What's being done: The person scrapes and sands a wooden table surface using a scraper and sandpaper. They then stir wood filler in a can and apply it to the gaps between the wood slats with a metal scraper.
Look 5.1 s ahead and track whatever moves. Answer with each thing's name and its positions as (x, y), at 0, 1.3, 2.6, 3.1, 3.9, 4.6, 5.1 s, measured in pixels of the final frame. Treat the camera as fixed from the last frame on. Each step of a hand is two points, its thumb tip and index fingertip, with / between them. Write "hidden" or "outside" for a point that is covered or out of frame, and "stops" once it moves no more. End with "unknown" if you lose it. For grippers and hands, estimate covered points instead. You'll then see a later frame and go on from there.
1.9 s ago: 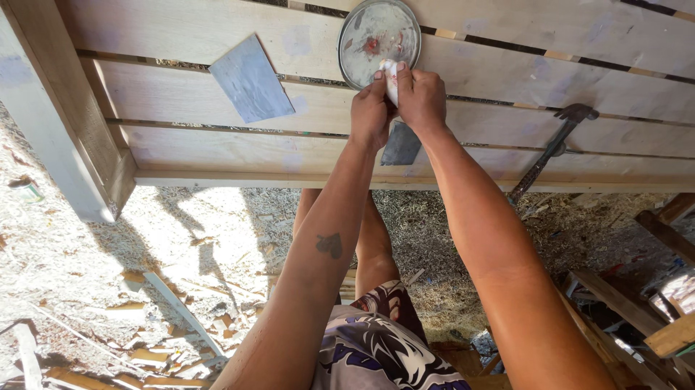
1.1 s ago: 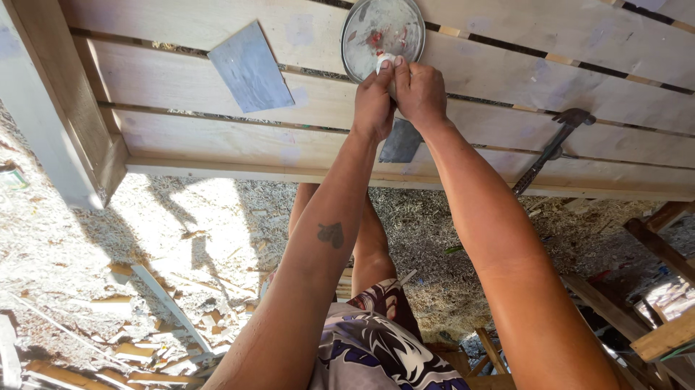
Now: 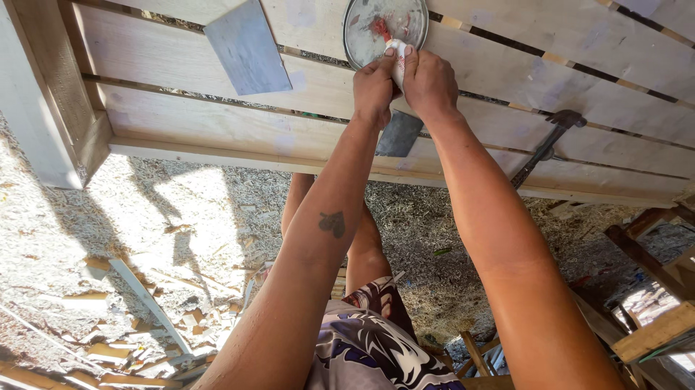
white hardener tube: (397, 63) (387, 47) (406, 97) (404, 87) (496, 165) stops
left hand: (392, 49)/(404, 59) (391, 51)/(393, 58) (344, 71)/(340, 65) (345, 53)/(342, 60) (429, 51)/(424, 55) (298, 144)/(296, 136) (263, 86)/(238, 75)
right hand: (410, 47)/(414, 66) (395, 27)/(397, 51) (414, 44)/(398, 66) (417, 37)/(397, 64) (520, 168)/(518, 163) unknown

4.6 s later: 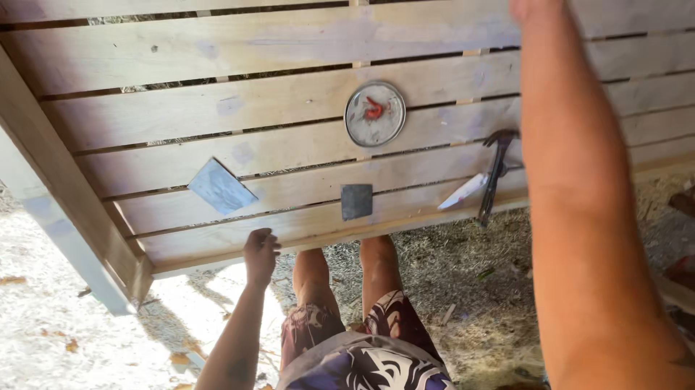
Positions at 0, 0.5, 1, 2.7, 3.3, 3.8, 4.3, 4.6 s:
large metal scraper plate: (223, 186) (223, 186) (218, 188) (309, 218) (360, 175) (406, 139) (471, 103) (520, 128)
small metal scraper plate: (356, 202) (356, 202) (356, 202) (377, 206) (487, 147) (536, 178) (613, 265) (623, 282)
wooden stirring stick: hidden hidden hidden hidden hidden (543, 124) (611, 175) (620, 194)
left hand: (272, 236)/(270, 230) (233, 208)/(216, 206) (210, 195)/(192, 196) (292, 217)/(296, 209) (349, 179)/(354, 160) (397, 147)/(399, 126) (469, 94)/(478, 80) (523, 108)/(536, 103)

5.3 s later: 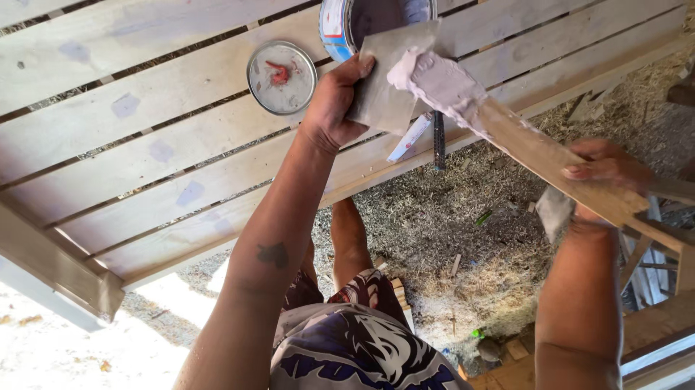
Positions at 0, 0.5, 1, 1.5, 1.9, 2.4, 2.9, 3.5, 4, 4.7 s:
large metal scraper plate: (393, 78) (408, 94) (411, 89) (416, 79) (332, 74) (321, 92) (346, 72) (422, 57) (399, 59) (417, 85)
small metal scraper plate: (554, 211) (584, 219) (538, 212) (568, 207) (496, 144) (423, 96) (517, 159) (557, 198) (551, 207) (555, 193)
wooden stirring stick: (521, 141) (560, 141) (525, 137) (562, 129) (493, 64) (429, 32) (505, 66) (553, 97) (518, 124) (551, 95)
left hand: (369, 61)/(391, 54) (383, 71)/(406, 65) (381, 76)/(402, 72) (388, 63)/(408, 57) (309, 68)/(317, 56) (295, 89)/(305, 73) (322, 67)/(333, 52) (394, 33)/(413, 22) (374, 44)/(397, 37) (389, 66)/(414, 52)
right hand: (588, 186)/(574, 172) (628, 193)/(613, 183) (584, 187)/(574, 179) (620, 180)/(614, 172) (528, 89)/(523, 85) (438, 39)/(432, 41) (569, 110)/(545, 101) (614, 149)/(600, 159) (587, 177)/(576, 167) (618, 141)/(596, 145)

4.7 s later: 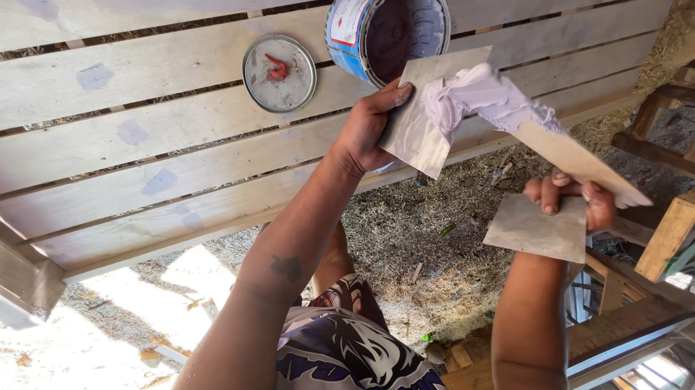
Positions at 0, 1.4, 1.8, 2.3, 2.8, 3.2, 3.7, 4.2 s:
large metal scraper plate: (431, 109) (409, 85) (350, 83) (185, 161) (164, 177) (175, 187) (190, 189) (186, 189)
small metal scraper plate: (538, 227) (535, 237) (519, 211) (366, 157) (297, 96) (288, 91) (299, 91) (280, 153)
wooden stirring stick: (548, 138) (528, 139) (525, 117) (432, 62) stops
left hand: (407, 86)/(432, 76) (383, 68)/(400, 57) (319, 73)/(332, 62) (154, 166)/(165, 138) (134, 186)/(144, 160) (145, 193)/(157, 168) (157, 199)/(169, 180) (167, 211)/(169, 187)
right hand: (599, 188)/(580, 189) (575, 190)/(560, 184) (573, 164)/(548, 157) (395, 125)/(372, 127) (297, 100)/(292, 91) (294, 100)/(285, 88) (298, 95)/(292, 86) (283, 149)/(284, 136)

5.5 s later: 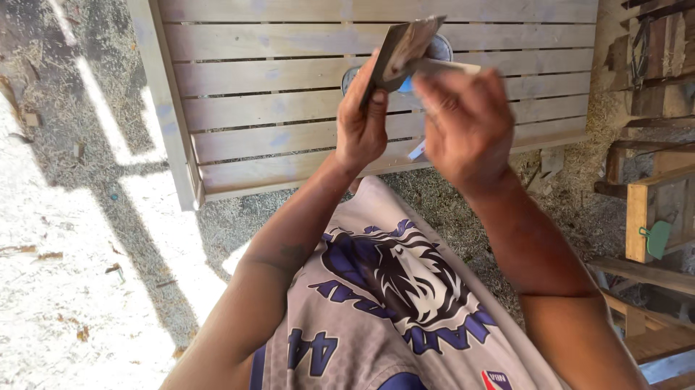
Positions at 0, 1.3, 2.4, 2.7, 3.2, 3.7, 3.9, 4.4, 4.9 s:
large metal scraper plate: (402, 54) (368, 73) (341, 88) (353, 75) (343, 87) (341, 79) (344, 75) (352, 77) (335, 64)
small metal scraper plate: (447, 68) (418, 66) (408, 107) (418, 92) (402, 125) (403, 136) (423, 99) (437, 102) (420, 126)
left hand: (381, 90)/(380, 55) (347, 120)/(341, 73) (327, 142)/(315, 107) (334, 130)/(326, 91) (330, 143)/(321, 93) (328, 141)/(312, 87) (327, 138)/(315, 89) (332, 137)/(323, 86) (325, 136)/(303, 87)
right hand: (437, 97)/(418, 75) (420, 114)/(397, 89) (416, 135)/(384, 117) (415, 129)/(388, 114) (423, 135)/(386, 125) (411, 149)/(373, 133) (407, 140)/(373, 134) (421, 141)/(382, 118) (425, 145)/(383, 122)

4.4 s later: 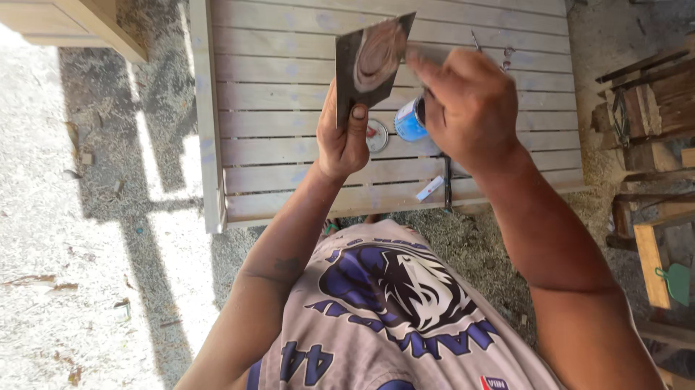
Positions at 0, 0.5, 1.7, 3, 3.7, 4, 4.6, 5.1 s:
large metal scraper plate: (372, 61) (362, 47) (351, 51) (353, 44) (352, 61) (399, 80) (424, 83) (408, 85)
small metal scraper plate: (430, 54) (420, 73) (407, 60) (429, 21) (451, 39) (491, 28) (510, 39) (466, 77)
left hand: (356, 105)/(352, 69) (353, 101)/(339, 64) (346, 103)/(344, 78) (330, 80)/(336, 57) (307, 84)/(319, 63) (351, 72)/(367, 52) (388, 67)/(404, 47) (377, 73)/(390, 53)
right hand: (422, 95)/(395, 59) (424, 97)/(395, 63) (410, 96)/(384, 67) (435, 52)/(414, 41) (447, 58)/(437, 51) outside outside (485, 4)/(424, 4)

